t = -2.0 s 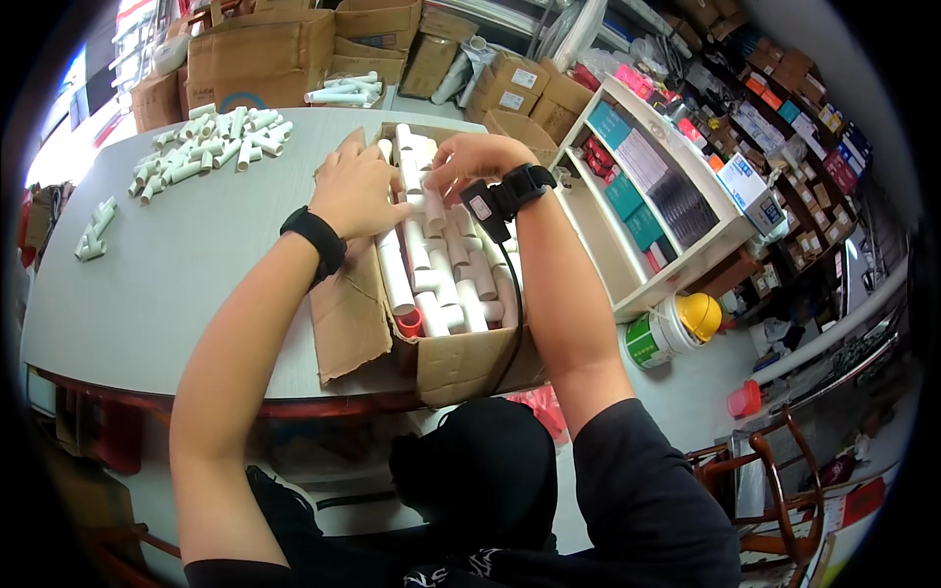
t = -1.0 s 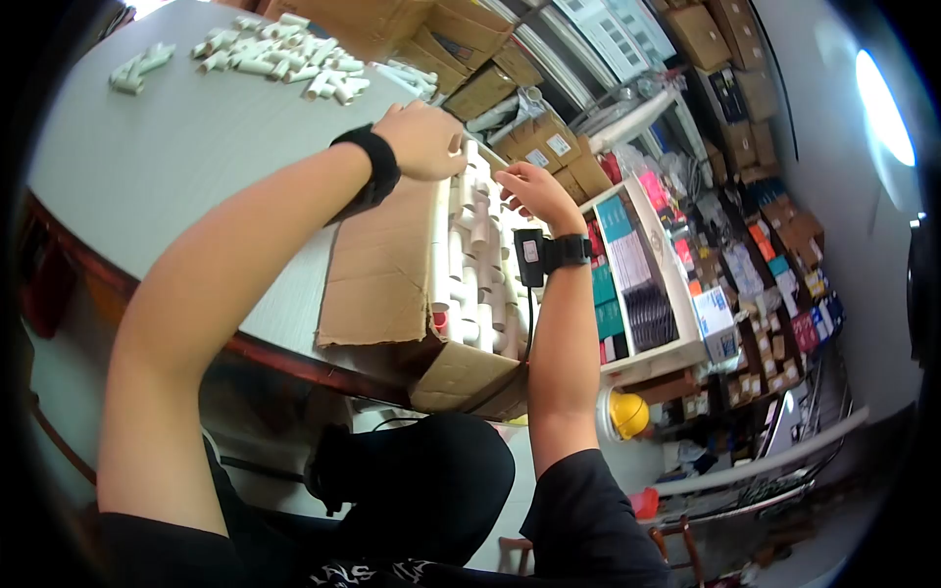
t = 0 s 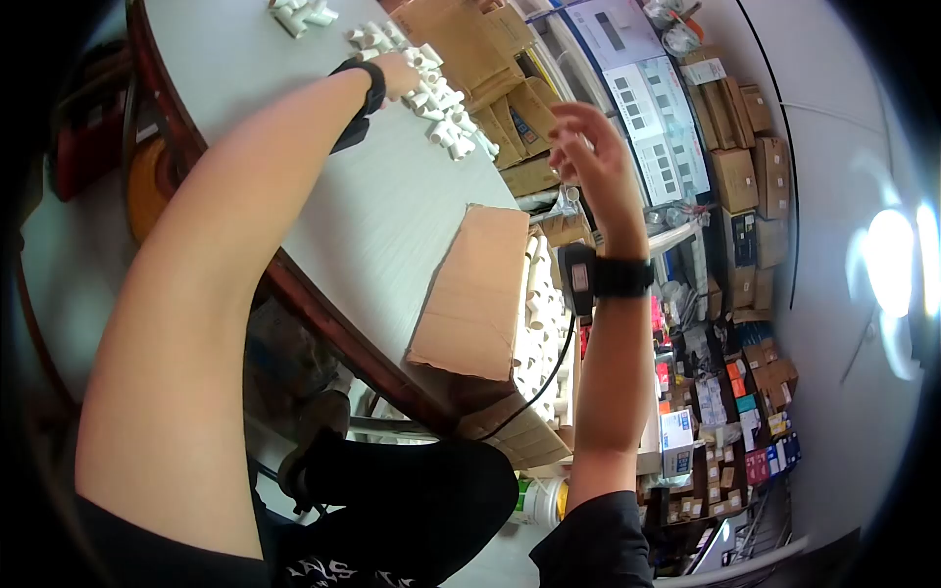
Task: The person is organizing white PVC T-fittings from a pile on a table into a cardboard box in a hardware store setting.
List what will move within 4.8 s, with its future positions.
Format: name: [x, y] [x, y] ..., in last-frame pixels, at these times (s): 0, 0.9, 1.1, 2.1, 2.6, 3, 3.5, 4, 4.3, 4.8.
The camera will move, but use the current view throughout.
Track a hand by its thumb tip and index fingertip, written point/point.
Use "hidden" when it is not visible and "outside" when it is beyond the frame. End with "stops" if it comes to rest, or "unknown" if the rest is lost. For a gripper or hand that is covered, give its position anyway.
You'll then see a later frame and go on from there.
white PVC T-fitting: hidden [428, 97] [427, 105] [464, 106] [619, 286] [596, 336] [554, 335] [548, 337] [547, 332] [542, 326]
left hand: [412, 80]/[401, 91] [403, 76]/[403, 94] [402, 73]/[400, 87] [470, 66]/[460, 81] [615, 280]/[599, 267] [595, 327]/[586, 314] [554, 326]/[546, 324] [542, 350]/[539, 320] [541, 343]/[540, 315] [539, 346]/[542, 307]
right hand: [568, 132]/[555, 113] [421, 104]/[430, 88] [422, 110]/[432, 95] [474, 107]/[463, 102] [639, 292]/[638, 272] [602, 360]/[602, 346] [544, 359]/[551, 345] [547, 356]/[560, 344] [550, 353]/[561, 339] [548, 345]/[551, 330]

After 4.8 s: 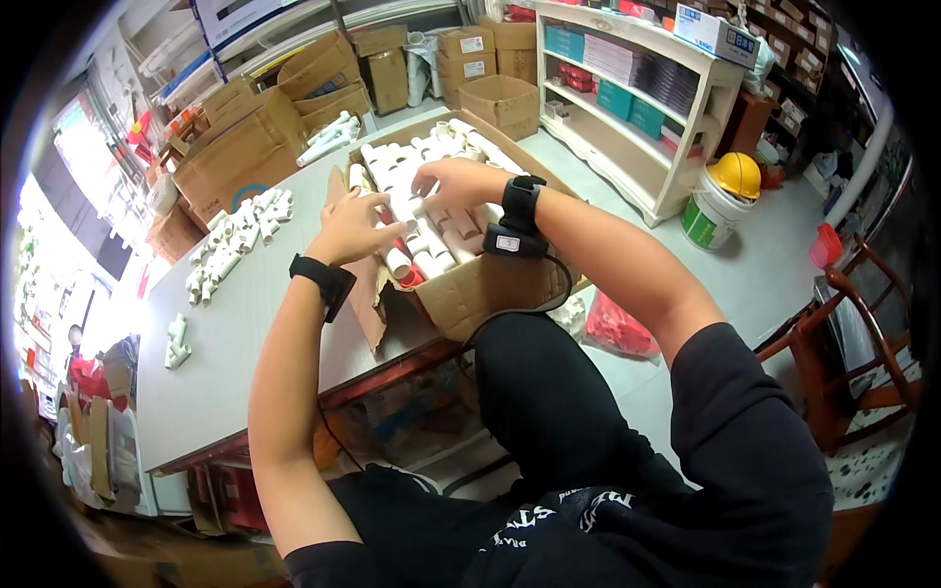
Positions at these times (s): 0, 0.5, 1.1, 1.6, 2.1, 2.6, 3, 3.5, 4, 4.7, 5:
open cardboard box of PVC fittings: [444, 223] [444, 223] [444, 223] [463, 215] [463, 221] [460, 230] [459, 229] [456, 226] [455, 214] [450, 223] [450, 223]
white PVC T-fitting: hidden hidden hidden hidden hidden hidden hidden hidden hidden [241, 316] [121, 273]
left hand: [404, 232]/[385, 203] [404, 228]/[387, 201] [346, 213]/[339, 210] [360, 214]/[359, 216] [367, 213]/[363, 203] [375, 210]/[365, 201] [377, 210]/[366, 200] [375, 210]/[371, 199] [370, 215]/[355, 203] [344, 220]/[347, 212] [340, 243]/[344, 246]
right hand: [422, 208]/[419, 191] [424, 206]/[416, 192] [494, 145]/[490, 138] [535, 161]/[529, 165] [537, 164]/[527, 163] [535, 163]/[528, 156] [532, 160]/[522, 156] [532, 161]/[522, 160] [536, 154]/[528, 149] [184, 272]/[187, 266] [110, 259]/[111, 264]

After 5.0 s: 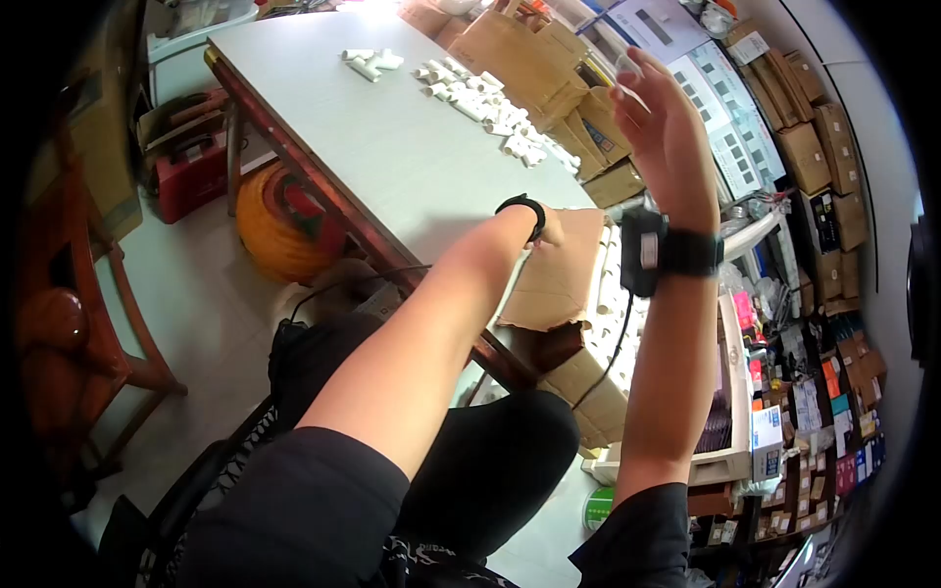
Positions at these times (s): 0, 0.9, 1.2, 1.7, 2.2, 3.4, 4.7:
white PVC T-fitting: [626, 71] hidden hidden hidden hidden hidden [665, 171]
left hand: [557, 244]/[544, 243] [580, 273]/[557, 256] [586, 271]/[570, 252] [582, 262]/[569, 254] [590, 260]/[574, 257] [569, 208]/[578, 207] [669, 160]/[669, 145]
right hand: [658, 73]/[630, 55] [468, 23]/[486, 1] [508, 26]/[509, 5] [510, 25]/[510, 7] [550, 30]/[528, 19] [580, 81]/[578, 81] [700, 189]/[695, 179]

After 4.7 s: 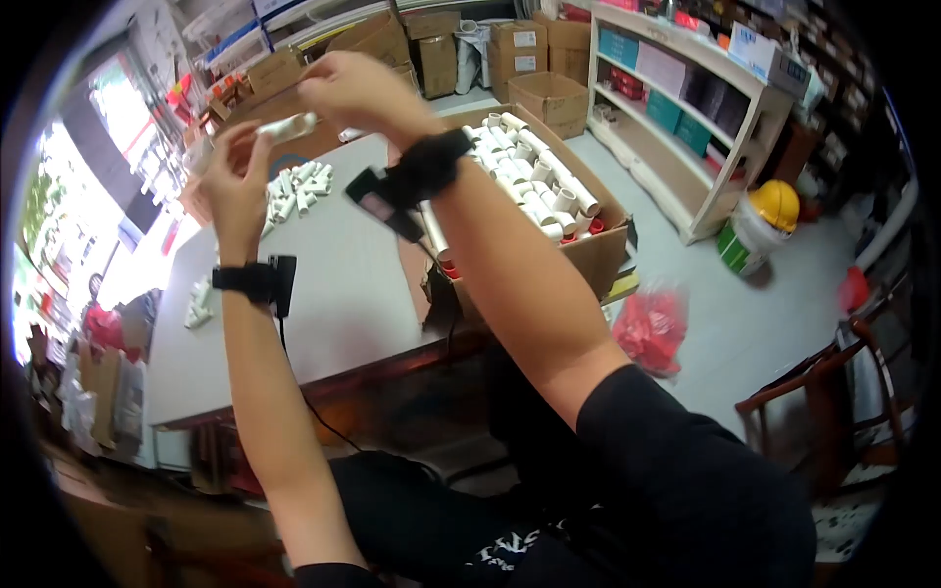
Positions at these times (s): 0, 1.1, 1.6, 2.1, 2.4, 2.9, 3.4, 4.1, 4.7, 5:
white PVC T-fitting: [287, 129] [456, 219] [468, 222] [470, 223] [470, 221] [459, 224] hidden hidden hidden hidden
left hand: [263, 136]/[257, 124] [426, 198]/[426, 187] [445, 219]/[439, 198] [447, 222]/[443, 199] [450, 222]/[444, 199] [430, 197]/[423, 174] [325, 210]/[329, 213] [201, 332]/[210, 332] [180, 314]/[190, 323] [191, 318]/[201, 328]
right hand: [307, 92]/[310, 83] [469, 214]/[476, 199] [466, 211]/[472, 204] [468, 210]/[472, 206] [469, 207]/[473, 203] [471, 165]/[472, 172] [324, 273]/[319, 273] [228, 330]/[239, 331] [195, 307]/[197, 313] [202, 308]/[207, 313]

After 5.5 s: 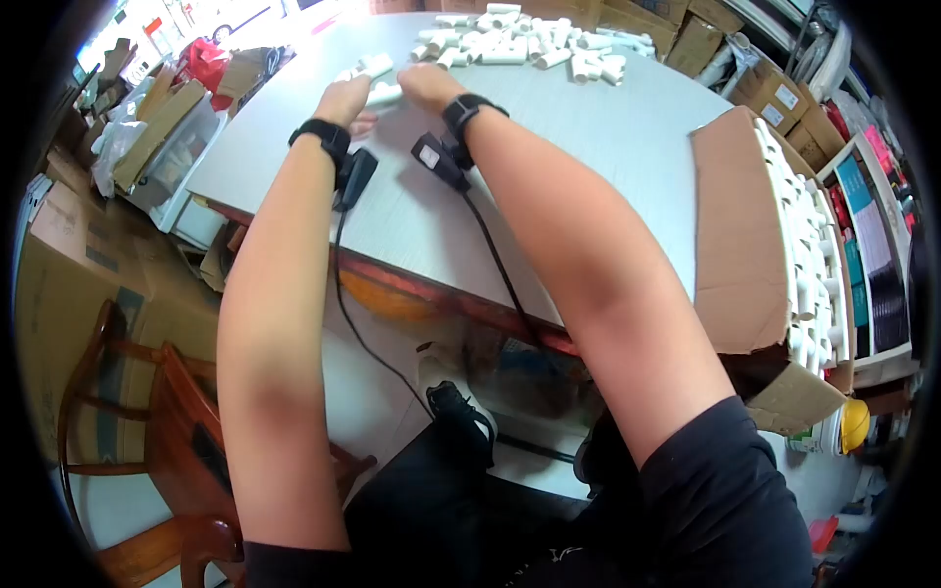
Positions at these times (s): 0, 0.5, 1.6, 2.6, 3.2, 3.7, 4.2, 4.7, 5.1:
white PVC T-fitting: [382, 96] [426, 70] [832, 352] [819, 341] [813, 340] [810, 337] [813, 338] [801, 333] [801, 333]
left hand: [373, 77]/[371, 92] [454, 88]/[449, 93] [826, 388]/[842, 327] [817, 366]/[825, 329] [820, 366]/[828, 328] [816, 353]/[818, 309] [811, 360]/[820, 315] [807, 360]/[813, 295] [809, 359]/[812, 294]
right hand: [401, 89]/[402, 90] [464, 88]/[454, 66] [821, 380]/[834, 338] [815, 349]/[839, 315] [810, 352]/[825, 324] [829, 360]/[828, 338] [830, 358]/[837, 329] [826, 329]/[828, 284] [837, 324]/[838, 293]

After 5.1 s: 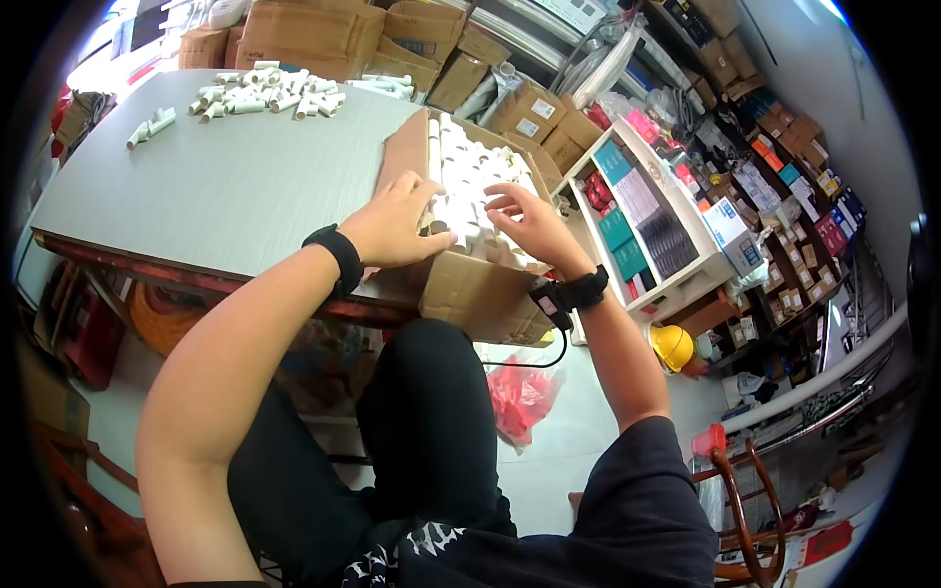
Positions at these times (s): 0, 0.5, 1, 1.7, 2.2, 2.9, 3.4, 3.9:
white PVC T-fitting: [140, 135] [140, 135] [140, 135] [140, 135] [140, 135] [140, 135] [133, 162] [106, 192]
left hand: [448, 236]/[439, 195] [337, 172]/[342, 148] [185, 176]/[191, 181] [154, 129]/[152, 134] [158, 123]/[156, 126] [140, 115]/[129, 125] [140, 160]/[126, 169] [112, 186]/[98, 183]
right hand: [493, 215]/[491, 196] [275, 59]/[266, 88] [228, 155]/[228, 158] [228, 149]/[222, 153] [235, 138]/[230, 138] [154, 143]/[155, 146] [150, 149]/[152, 150] [114, 183]/[119, 171]

